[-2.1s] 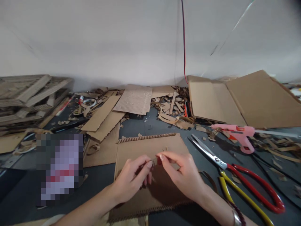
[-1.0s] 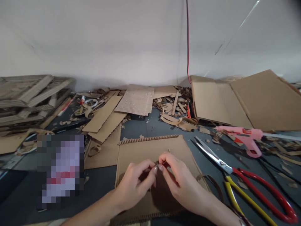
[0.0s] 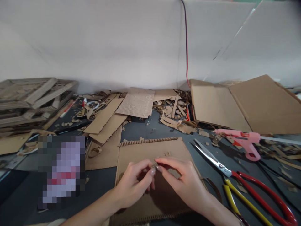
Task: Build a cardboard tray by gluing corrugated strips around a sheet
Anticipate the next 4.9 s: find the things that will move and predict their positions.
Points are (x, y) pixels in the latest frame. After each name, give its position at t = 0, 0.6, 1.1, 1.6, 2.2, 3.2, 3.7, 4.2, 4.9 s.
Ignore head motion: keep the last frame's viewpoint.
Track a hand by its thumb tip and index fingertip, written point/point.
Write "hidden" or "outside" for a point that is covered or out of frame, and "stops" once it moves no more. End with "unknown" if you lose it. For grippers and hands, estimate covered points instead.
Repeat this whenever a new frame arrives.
left hand: (154, 168)/(156, 178) (155, 176)/(154, 187) (154, 170)/(156, 179) (154, 173)/(153, 184) (155, 173)/(153, 184) (154, 168)/(160, 170) (154, 169)/(159, 174) (153, 167)/(158, 172) (153, 170)/(159, 176)
right hand: (160, 167)/(152, 164) (160, 169)/(155, 176) (159, 170)/(150, 170) (160, 170)/(153, 176) (161, 170)/(160, 176) (162, 166)/(153, 168) stops

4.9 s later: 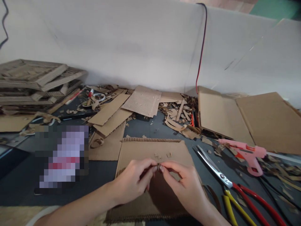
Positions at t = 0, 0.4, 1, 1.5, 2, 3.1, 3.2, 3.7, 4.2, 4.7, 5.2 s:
cardboard sheet with corrugated edging: (154, 179) (154, 179) (154, 179) (154, 179) (154, 179) (154, 179) (154, 179) (154, 188) (155, 191) (152, 189) (149, 185)
small corrugated cardboard piece: (159, 166) (158, 166) (159, 166) (159, 164) (161, 166) hidden hidden hidden (205, 184) hidden hidden
curled brown paper strip: (213, 193) (213, 193) (213, 193) (213, 193) (213, 193) (213, 193) (213, 193) hidden hidden outside (214, 177)
right hand: (163, 167)/(154, 167) (162, 169)/(154, 168) (163, 167)/(157, 170) (170, 159)/(166, 164) (167, 165)/(167, 171) (239, 194)/(229, 185) (242, 192)/(232, 184) (211, 197)/(202, 194) (215, 195)/(206, 188) outside/(216, 210) outside/(209, 218)

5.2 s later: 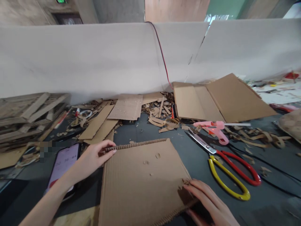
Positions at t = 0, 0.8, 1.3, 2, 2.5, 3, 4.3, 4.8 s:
cardboard sheet with corrugated edging: (141, 180) hidden hidden (132, 180) stops
small corrugated cardboard piece: hidden hidden hidden (160, 140) (156, 141) (156, 164) stops
pink hot glue gun: (214, 128) (214, 128) (214, 128) (214, 128) (214, 128) (214, 119) (177, 133) (179, 133)
curled brown paper strip: (185, 156) (171, 126) (171, 126) (171, 126) (171, 126) (171, 126) hidden hidden
right hand: (194, 202)/(185, 188) (200, 167)/(194, 152) (197, 147)/(190, 145) (167, 141)/(162, 143) (206, 137)/(211, 137) (206, 129)/(217, 134) (181, 140)/(182, 137) (184, 139)/(184, 135)

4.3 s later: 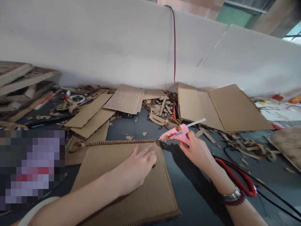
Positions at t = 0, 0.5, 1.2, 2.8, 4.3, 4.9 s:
small corrugated cardboard piece: (154, 166) (153, 166) (153, 166) (158, 140) stops
right hand: (182, 142)/(184, 139) (185, 142)/(185, 137) (185, 137)/(183, 132) (164, 139)/(160, 141) (160, 140)/(157, 142) (160, 140)/(156, 142)

